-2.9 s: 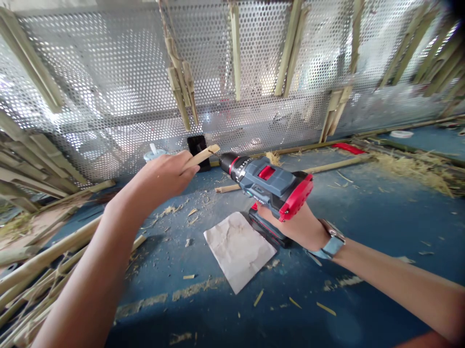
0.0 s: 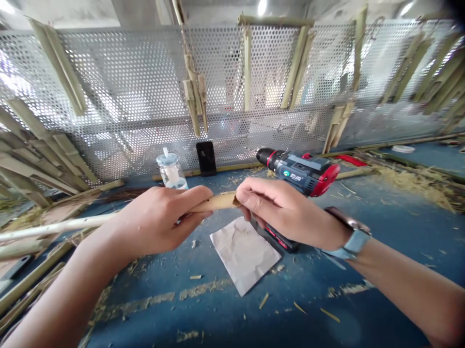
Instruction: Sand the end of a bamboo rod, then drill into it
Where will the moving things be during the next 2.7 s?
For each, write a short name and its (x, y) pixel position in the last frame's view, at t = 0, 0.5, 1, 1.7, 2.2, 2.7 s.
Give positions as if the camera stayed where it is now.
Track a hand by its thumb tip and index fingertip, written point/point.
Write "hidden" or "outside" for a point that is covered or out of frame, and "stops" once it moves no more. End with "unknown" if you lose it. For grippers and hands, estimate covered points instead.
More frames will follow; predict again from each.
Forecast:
long bamboo rod with holes: (203, 205) (209, 204) (208, 210) (218, 229) (197, 194) (134, 201)
left hand: (204, 212)/(205, 207) (209, 212)/(208, 204) (206, 217)/(204, 215) (221, 238)/(210, 244) (198, 203)/(187, 209) (186, 208)/(197, 210)
right hand: (240, 194)/(247, 212) (245, 190)/(248, 214) (238, 201)/(239, 204) (261, 212)/(263, 218) unknown

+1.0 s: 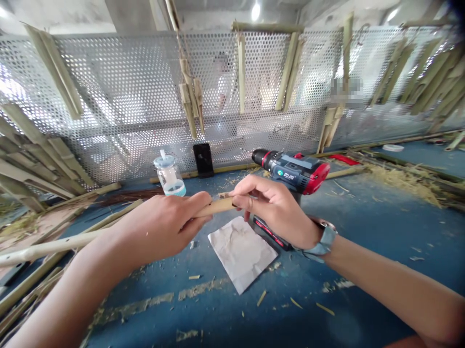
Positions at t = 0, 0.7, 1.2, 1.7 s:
long bamboo rod with holes: (205, 210) (214, 227) (194, 195) (131, 203)
left hand: (203, 217)/(201, 215) (217, 236)/(207, 242) (195, 203)/(185, 210) (183, 208)/(195, 211)
right hand: (233, 200)/(235, 203) (255, 209)/(256, 215) unknown

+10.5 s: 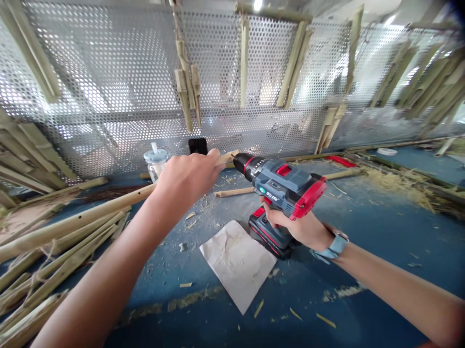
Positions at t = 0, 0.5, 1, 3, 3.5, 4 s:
long bamboo rod with holes: (134, 197) (136, 185) (131, 203) stops
left hand: (222, 166)/(210, 165) (211, 167)/(214, 167) (219, 171)/(209, 171) (213, 167)/(203, 166) stops

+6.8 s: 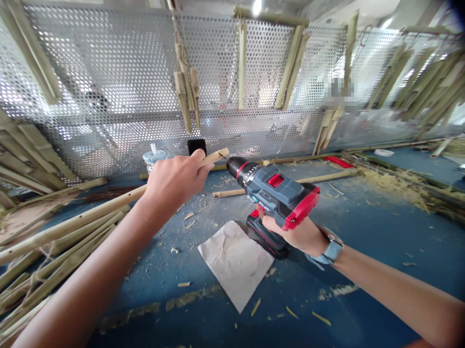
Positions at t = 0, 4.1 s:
long bamboo rod with holes: (127, 198) (117, 220)

